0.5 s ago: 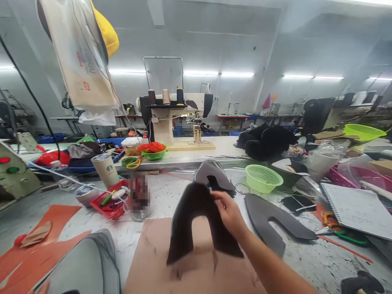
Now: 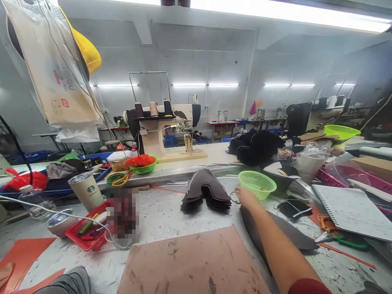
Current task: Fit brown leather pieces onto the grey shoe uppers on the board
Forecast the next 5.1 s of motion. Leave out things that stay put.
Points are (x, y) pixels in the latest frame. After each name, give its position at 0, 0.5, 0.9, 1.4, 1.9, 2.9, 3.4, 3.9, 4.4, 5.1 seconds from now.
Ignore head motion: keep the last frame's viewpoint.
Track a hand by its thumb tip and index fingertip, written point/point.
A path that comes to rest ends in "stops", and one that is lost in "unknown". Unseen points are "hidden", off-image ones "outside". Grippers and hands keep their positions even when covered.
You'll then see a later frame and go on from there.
grey shoe upper: hidden hidden outside outside outside outside (174, 292) hidden hidden hidden
brown leather piece: (260, 225) (262, 230) (264, 236) (263, 235) (261, 233) (257, 291) outside outside outside outside
right hand: (239, 194)/(235, 191) (272, 221)/(268, 221) (276, 224)/(269, 221) (278, 225)/(272, 224) (271, 221)/(260, 213) outside outside outside outside/(192, 292) outside

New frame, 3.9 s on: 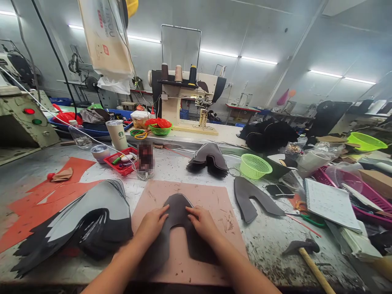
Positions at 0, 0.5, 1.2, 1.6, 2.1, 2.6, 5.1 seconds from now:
brown leather piece: (178, 212) (178, 211) (193, 217) (195, 216) (195, 214) (185, 219) (191, 164)
left hand: (166, 213)/(169, 205) (167, 213)/(170, 205) (188, 208)/(189, 199) (195, 217)/(190, 196) (198, 226)/(195, 202) (176, 210)/(176, 209) unknown
right hand: (190, 215)/(184, 207) (191, 215)/(185, 207) (208, 244)/(207, 241) (215, 250)/(213, 251) (216, 264)/(200, 245) (206, 232)/(200, 228) (208, 164)/(209, 167)

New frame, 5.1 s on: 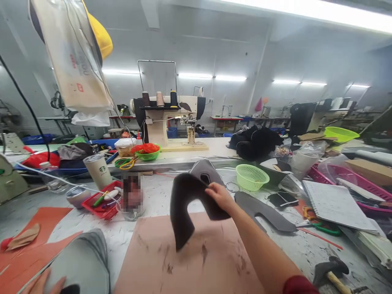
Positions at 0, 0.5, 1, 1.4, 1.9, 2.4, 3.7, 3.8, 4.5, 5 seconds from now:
brown leather piece: (187, 192) (207, 169) stops
brown leather piece: (252, 206) (252, 206) (250, 210) (250, 215) (249, 214) (252, 215) (172, 269) (173, 269) (186, 272) (198, 278)
right hand: (206, 190)/(206, 192) (242, 188)/(241, 188) (258, 208)/(256, 207) (259, 211)/(258, 206) (261, 206)/(256, 203) (253, 213)/(248, 213) (189, 264)/(181, 252) (189, 264)/(181, 253) (199, 282)/(192, 269) outside

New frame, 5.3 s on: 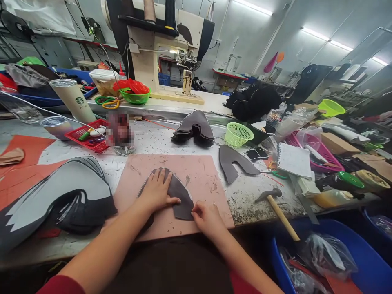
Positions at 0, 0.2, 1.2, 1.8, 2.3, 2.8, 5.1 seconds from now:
brown leather piece: (176, 189) (176, 188) (165, 184) (159, 181) (161, 182) (159, 186) (194, 119)
brown leather piece: (231, 157) (231, 157) (231, 157) (231, 157) (231, 157) (231, 157) (223, 154)
left hand: (179, 200)/(170, 173) (178, 207)/(171, 174) (157, 190)/(153, 193) (168, 227)/(168, 199) (168, 226)/(168, 198) (171, 227)/(168, 197) unknown
right hand: (194, 213)/(192, 214) (195, 217)/(180, 209) (203, 197)/(203, 184) (164, 225)/(161, 197) (178, 210)/(173, 190) (211, 166)/(213, 157) (225, 140)/(222, 141)

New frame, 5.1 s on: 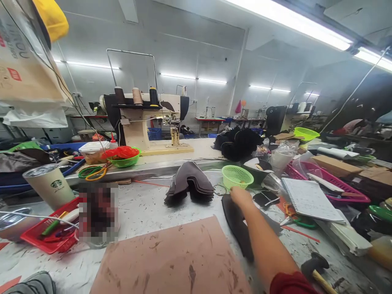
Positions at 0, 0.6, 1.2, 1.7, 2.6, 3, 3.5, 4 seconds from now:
brown leather piece: (234, 212) (240, 219) outside outside outside outside outside outside
right hand: (231, 192)/(228, 192) (244, 216)/(237, 214) outside (170, 287)/(161, 275) outside/(174, 290) outside outside (155, 281)/(144, 263)

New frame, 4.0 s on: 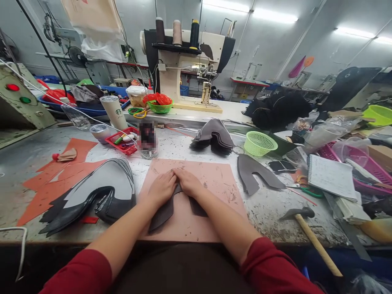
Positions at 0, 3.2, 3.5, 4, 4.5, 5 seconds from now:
brown leather piece: (176, 186) (214, 125) stops
brown leather piece: (251, 167) (190, 203) (182, 186) (182, 182) (182, 182) (197, 188)
left hand: (175, 184)/(177, 176) (178, 197)/(183, 189) (173, 187)/(171, 177) (172, 186)/(174, 179) (173, 185)/(176, 181) (192, 186)/(190, 175)
right hand: (178, 178)/(172, 169) (203, 202)/(190, 202) (195, 187)/(188, 184) (193, 184)/(186, 180) (193, 183)/(187, 180) (211, 211)/(207, 208)

